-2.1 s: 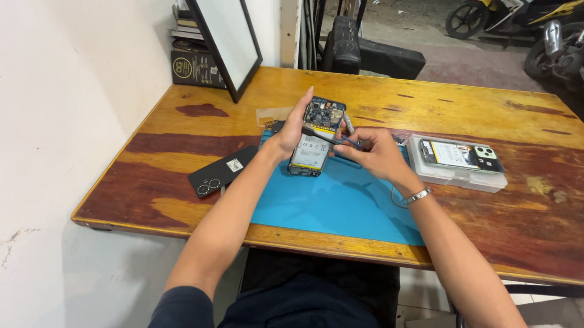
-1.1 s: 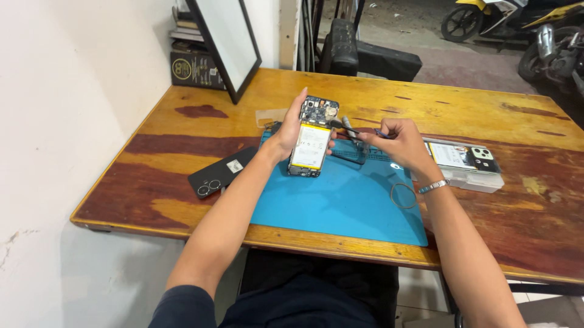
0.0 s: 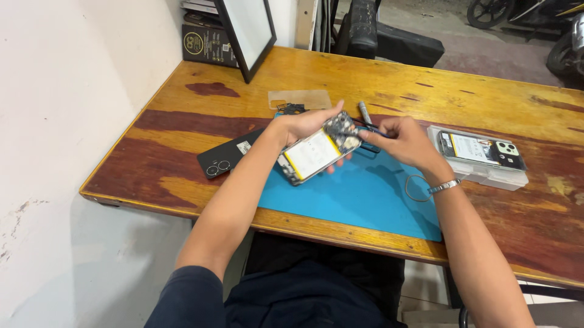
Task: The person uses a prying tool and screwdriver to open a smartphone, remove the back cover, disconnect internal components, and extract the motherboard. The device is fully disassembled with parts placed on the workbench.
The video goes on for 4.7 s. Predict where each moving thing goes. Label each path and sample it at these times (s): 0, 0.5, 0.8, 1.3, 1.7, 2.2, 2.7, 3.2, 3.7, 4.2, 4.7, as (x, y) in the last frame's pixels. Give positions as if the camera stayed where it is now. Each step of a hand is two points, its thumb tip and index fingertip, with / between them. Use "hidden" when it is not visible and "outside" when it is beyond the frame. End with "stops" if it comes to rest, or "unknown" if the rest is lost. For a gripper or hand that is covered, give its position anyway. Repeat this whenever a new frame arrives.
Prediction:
opened smartphone with exposed battery: (319, 149) (312, 170) (310, 174) (316, 178) stops
black cleaning brush: (367, 133) (362, 166) (362, 174) (360, 180) (373, 170) (388, 155) (357, 161) (335, 155) (343, 159) (327, 154) (348, 142)
left hand: (344, 101)/(351, 151) (351, 146)/(337, 172) (353, 157)/(344, 154) (360, 155)/(332, 160) (354, 142)/(339, 154) (333, 117)/(320, 120) (331, 117)/(321, 118) (332, 123)/(325, 120) (334, 123)/(326, 122) (304, 134)/(298, 128) (280, 175)/(286, 157)
right hand: (364, 136)/(391, 149) (371, 166)/(401, 169) (371, 172)/(402, 175) (367, 178)/(397, 180) (382, 168)/(401, 174) (398, 153)/(418, 160) (370, 160)/(391, 170) (348, 152)/(360, 165) (356, 158)/(381, 165) (339, 155)/(361, 164) (358, 142)/(383, 155)

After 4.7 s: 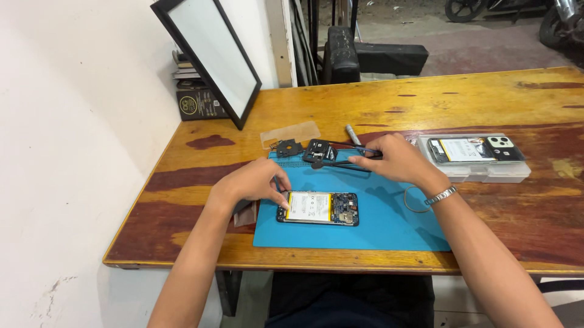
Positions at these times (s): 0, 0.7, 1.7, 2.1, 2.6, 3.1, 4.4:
black cleaning brush: (343, 163) (349, 156) (320, 187) (314, 187) (312, 192) stops
thin blue pry tool: hidden hidden (345, 175) (338, 178) (338, 181) (340, 183) (334, 180)
small black speaker module: (282, 199) (304, 167) stops
left hand: (284, 208)/(288, 189) (305, 170)/(308, 162) (301, 155)/(301, 153) (303, 157)/(301, 155) (303, 157)/(302, 156) stops
right hand: (352, 162)/(379, 169) (362, 156)/(383, 162) (330, 185)/(350, 191) (323, 187)/(342, 186) (323, 192)/(347, 194) (325, 194)/(344, 196) (321, 194)/(351, 190)

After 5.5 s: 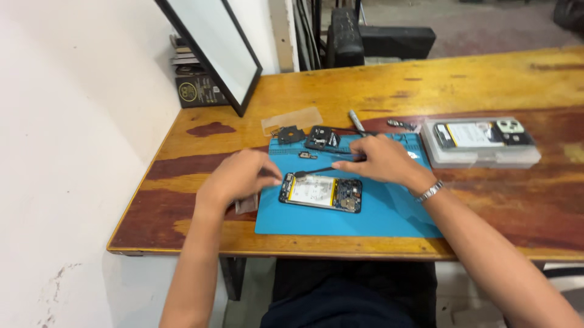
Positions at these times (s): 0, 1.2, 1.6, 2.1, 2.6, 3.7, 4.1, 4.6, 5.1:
black cleaning brush: (326, 169) (328, 170) (323, 174) (330, 171) (334, 180) (362, 177) (370, 176) (371, 180) (372, 188)
thin blue pry tool: (349, 154) (352, 155) (349, 158) (355, 153) (358, 159) (382, 153) (394, 149) (395, 150) (391, 155)
left hand: (277, 184)/(278, 177) (285, 208)/(285, 200) (291, 160)/(284, 153) (305, 149)/(300, 148) (301, 152)/(298, 151) (334, 218)/(332, 180) (328, 220)/(331, 179) (327, 217)/(333, 179) (324, 218)/(332, 181)
right hand: (336, 168)/(369, 166) (339, 168)/(369, 170) (337, 172)/(364, 170) (344, 170)/(373, 169) (347, 176)/(375, 176) (369, 174)/(399, 172) (380, 172)/(409, 169) (383, 175)/(412, 169) (381, 182)/(412, 170)

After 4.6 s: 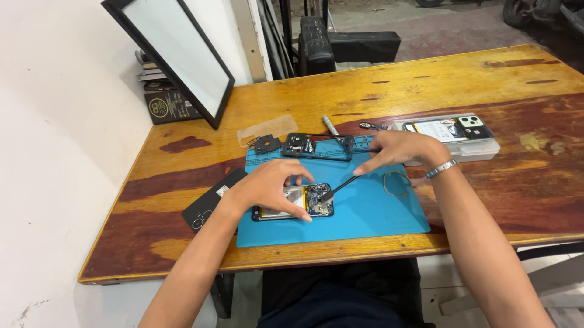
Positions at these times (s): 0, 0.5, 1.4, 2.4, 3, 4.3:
black cleaning brush: (348, 181) (349, 190) (345, 182) (346, 182) (339, 182) (335, 178)
right hand: (359, 176)/(386, 167) (357, 183)/(385, 169) (354, 177)/(380, 169) (355, 177)/(382, 168) (349, 177)/(377, 168) (346, 173)/(376, 168)

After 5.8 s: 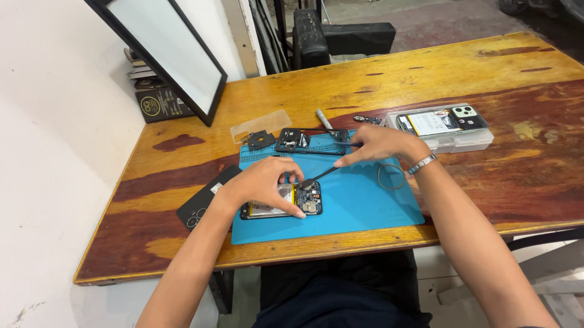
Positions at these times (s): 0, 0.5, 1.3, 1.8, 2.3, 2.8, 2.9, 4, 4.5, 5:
black cleaning brush: (327, 172) (327, 173) (328, 182) (323, 171) (322, 171) (320, 170) (320, 172) (328, 190) (335, 190) (328, 182)
thin blue pry tool: (349, 143) (348, 142) (342, 150) (342, 143) (342, 142) (343, 141) (342, 144) (342, 162) (348, 158) (347, 151)
left hand: (299, 220)/(298, 184) (299, 220)/(298, 185) (299, 219)/(299, 184) (295, 222)/(301, 183) (297, 222)/(300, 182) (298, 224)/(302, 180) (298, 223)/(301, 182) (303, 193)/(302, 184) (302, 191)/(303, 184) (300, 185)/(302, 182)
right hand: (340, 168)/(365, 163) (339, 168)/(366, 161) (337, 178)/(363, 163) (333, 167)/(361, 158) (332, 167)/(361, 157) (331, 165)/(361, 157) (331, 169)/(361, 162) (337, 187)/(364, 180) (344, 183)/(371, 170) (338, 177)/(366, 166)

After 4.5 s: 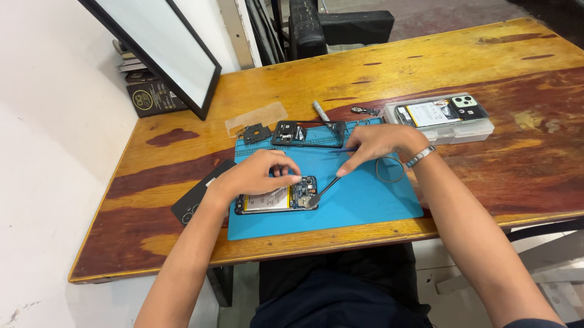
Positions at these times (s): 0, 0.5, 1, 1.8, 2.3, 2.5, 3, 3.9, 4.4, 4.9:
black cleaning brush: (332, 182) (325, 175) (326, 171) (326, 170) (327, 164) (321, 164) (322, 166) (319, 160) (316, 161) (330, 145)
thin blue pry tool: (345, 150) (344, 143) (347, 142) (347, 141) (349, 134) (341, 136) (342, 138) (342, 135) (339, 135) (352, 102)
left hand: (298, 184)/(299, 177) (297, 178)/(299, 175) (288, 216)/(291, 176) (291, 207)/(287, 171) stops
right hand: (342, 176)/(369, 162) (336, 170)/(364, 158) (337, 168)/(371, 155) (336, 165)/(368, 156) (338, 160)/(369, 150) (332, 162)/(364, 151) (332, 163)/(364, 153) (330, 157)/(363, 149) (328, 158)/(359, 149) (343, 106)/(356, 112)

